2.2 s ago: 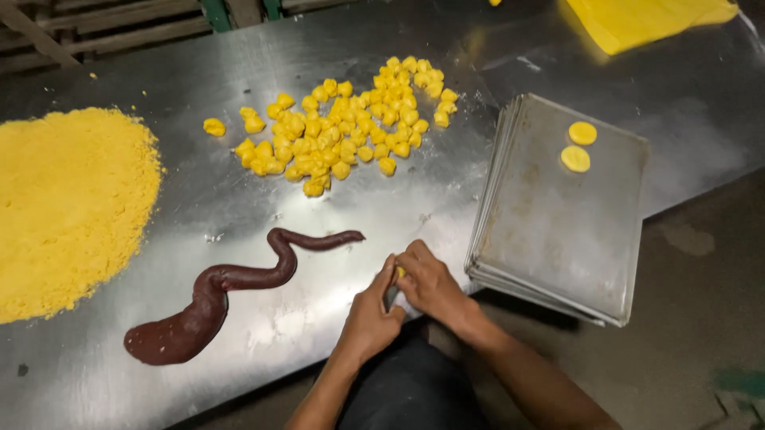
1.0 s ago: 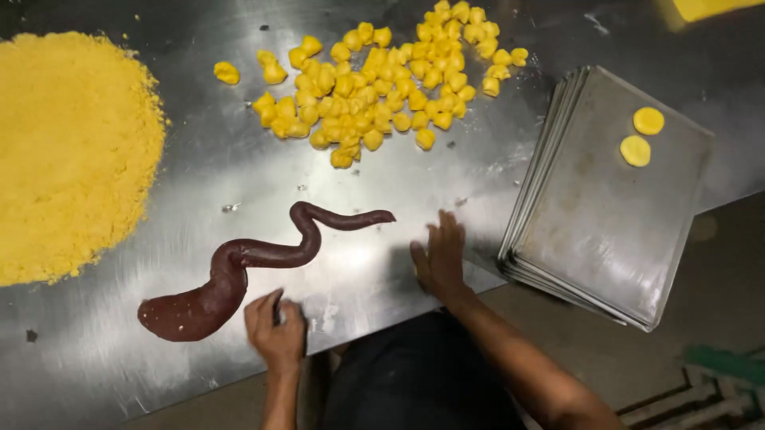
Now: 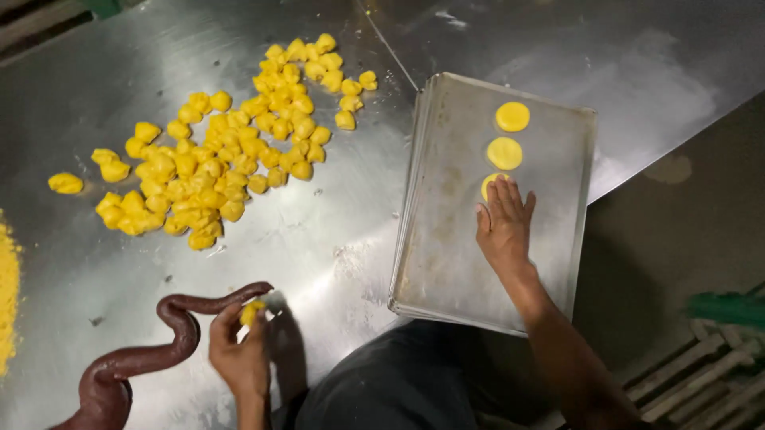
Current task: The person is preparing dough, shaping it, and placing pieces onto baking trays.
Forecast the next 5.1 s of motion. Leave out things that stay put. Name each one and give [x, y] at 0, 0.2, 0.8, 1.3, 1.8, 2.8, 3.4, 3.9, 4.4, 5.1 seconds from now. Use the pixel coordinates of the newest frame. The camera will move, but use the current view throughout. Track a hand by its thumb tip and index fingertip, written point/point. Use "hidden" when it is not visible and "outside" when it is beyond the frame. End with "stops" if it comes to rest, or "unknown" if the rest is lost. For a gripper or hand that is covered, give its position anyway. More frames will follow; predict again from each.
yellow dough piece: [252, 313] [211, 351] outside [192, 408] [293, 318] hidden hidden [311, 310] [479, 250] [498, 225]
left hand: [263, 310]/[245, 301] [213, 347]/[196, 343] outside [190, 401]/[192, 396] [309, 336]/[292, 307] [275, 388]/[263, 345] outside/[137, 427] [182, 365]/[173, 356] [269, 196]/[271, 176] [186, 365]/[174, 353]
right hand: [483, 206]/[491, 187] [478, 212]/[488, 187] [244, 310]/[236, 288] [269, 311]/[261, 301] [309, 325]/[289, 298] [303, 326]/[297, 326] [275, 283]/[295, 243] [300, 315]/[306, 296] [486, 261]/[479, 246] [492, 252]/[483, 230]

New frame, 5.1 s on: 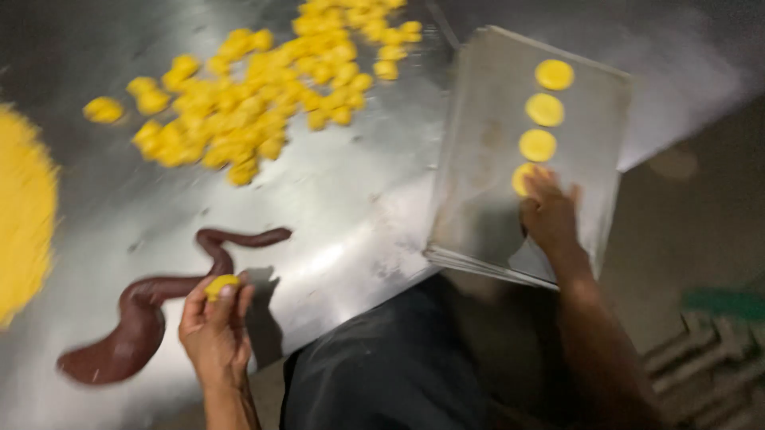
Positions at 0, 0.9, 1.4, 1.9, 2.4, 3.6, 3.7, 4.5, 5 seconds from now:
yellow dough piece: [222, 287] [186, 392] [321, 260] [324, 260] [325, 265] [363, 265] [413, 272] [524, 221] [525, 225]
yellow dough piece: hidden hidden hidden hidden hidden hidden hidden [179, 264] [241, 399]
left hand: [228, 286]/[215, 276] [176, 389]/[178, 383] [329, 278]/[317, 250] [327, 278]/[315, 250] [291, 331]/[281, 287] [208, 218]/[196, 201] [218, 180]/[205, 159] [178, 266]/[169, 255] [243, 397]/[241, 386]
right hand: [521, 204]/[515, 182] [273, 252]/[268, 246] [340, 262]/[328, 236] [336, 263]/[319, 251] [330, 268]/[324, 264] [367, 265]/[373, 243] [423, 270]/[421, 249] [519, 251]/[525, 220] [259, 264]/[255, 240]

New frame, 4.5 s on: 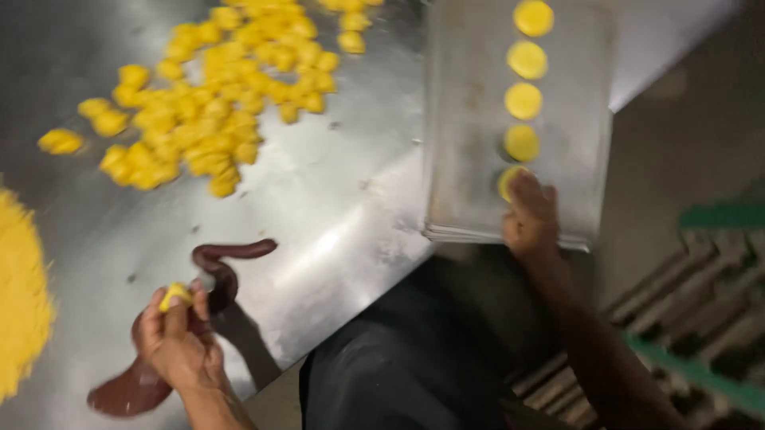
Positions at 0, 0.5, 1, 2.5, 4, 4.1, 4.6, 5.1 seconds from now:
yellow dough piece: [176, 296] [268, 407] [236, 388] [318, 265] [368, 296] [368, 296] [354, 284] [585, 23]
yellow dough piece: hidden hidden hidden hidden hidden hidden [254, 149] [260, 233]
left hand: [176, 296]/[163, 286] [270, 404]/[266, 395] [236, 388]/[236, 374] [326, 306]/[299, 252] [263, 155]/[258, 138] [255, 145]/[249, 126] [255, 157]/[239, 155] [258, 233]/[254, 232]
right hand: [513, 215]/[516, 183] [257, 276]/[248, 253] [275, 275]/[273, 267] [332, 265]/[320, 260] [406, 248]/[395, 227] [399, 268]/[382, 246] [362, 292]/[343, 282] [590, 16]/[600, 12]

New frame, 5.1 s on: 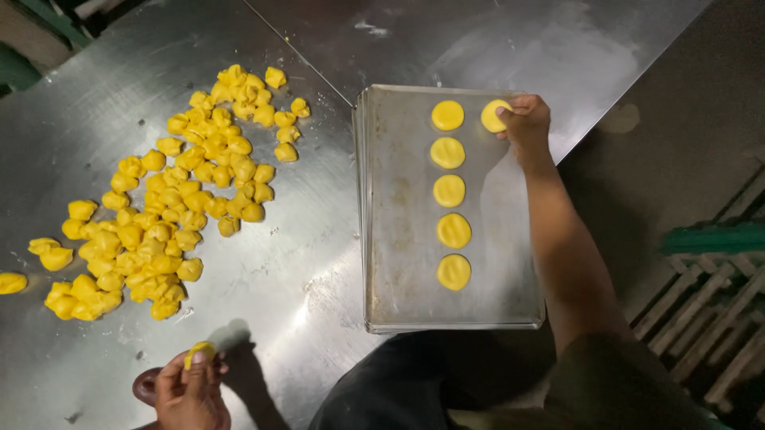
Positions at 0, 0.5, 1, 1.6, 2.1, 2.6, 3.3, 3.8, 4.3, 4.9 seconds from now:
yellow dough piece: [496, 116] [488, 119] stops
yellow dough piece: [200, 355] [233, 350] [209, 384] outside outside outside [144, 401] [167, 428] [174, 417] [208, 418]
bit of dark red filling: hidden hidden hidden hidden hidden hidden [156, 382] [169, 398] [180, 412] hidden
left hand: [196, 357]/[194, 355] [232, 349]/[226, 348] [215, 388]/[204, 372] outside unknown
right hand: [502, 107]/[511, 102] [484, 130]/[488, 105] [487, 146]/[482, 123] [191, 398]/[177, 381] [177, 398]/[161, 391] [200, 383]/[143, 388] [171, 384]/[159, 369] [182, 421]/[178, 400] [199, 415]/[166, 405] [217, 410]/[200, 403]

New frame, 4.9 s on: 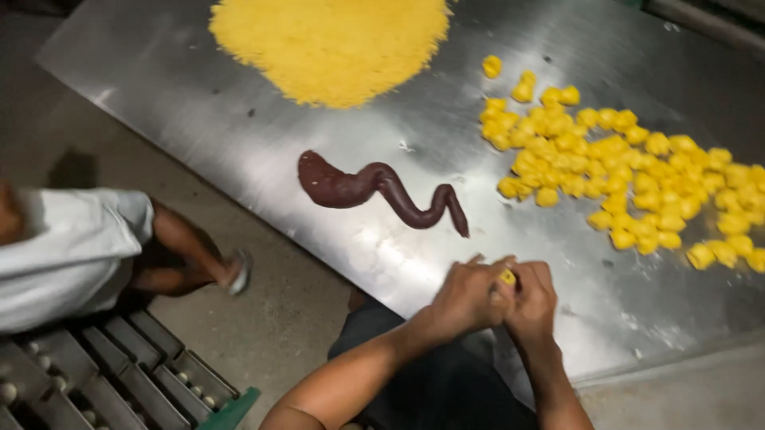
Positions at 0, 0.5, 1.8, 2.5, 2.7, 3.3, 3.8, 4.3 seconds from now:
yellow dough piece: [508, 278] [514, 308] [590, 390] outside outside outside stops
yellow dough piece: hidden hidden hidden hidden hidden [603, 206] [372, 257] [301, 239]
left hand: [503, 292]/[511, 255] [380, 238]/[389, 223] [363, 214]/[365, 213] [495, 270]/[501, 264] [492, 257]/[493, 252] [601, 216]/[602, 200] [369, 259]/[378, 251] [304, 236]/[304, 232]
right hand: [499, 277]/[507, 263] [513, 313]/[523, 304] [628, 411]/[616, 387] outside outside outside/[693, 419] [462, 242]/[482, 227] [450, 219]/[454, 215]

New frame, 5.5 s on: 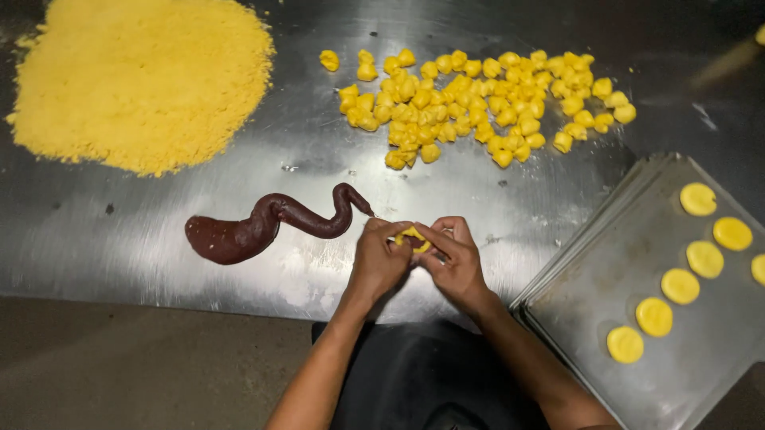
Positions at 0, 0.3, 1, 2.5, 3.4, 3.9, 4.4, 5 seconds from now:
yellow dough piece: [414, 238] [417, 252] [436, 265] outside outside [750, 299] stops
yellow dough piece: hidden hidden hidden [429, 145] [421, 206] [345, 273] [241, 331] [318, 246]
left hand: [405, 238]/[407, 227] [411, 262]/[414, 248] [283, 270]/[283, 257] [439, 153]/[430, 131] [413, 206]/[411, 203] [340, 280]/[336, 261] [243, 334]/[243, 320] [313, 252]/[318, 240]
right hand: [417, 252]/[417, 225] [418, 254]/[413, 244] [443, 262]/[446, 251] [756, 300]/outside [726, 310]/outside [591, 241]/[587, 235] [349, 217]/[351, 201] [386, 233]/[385, 225]

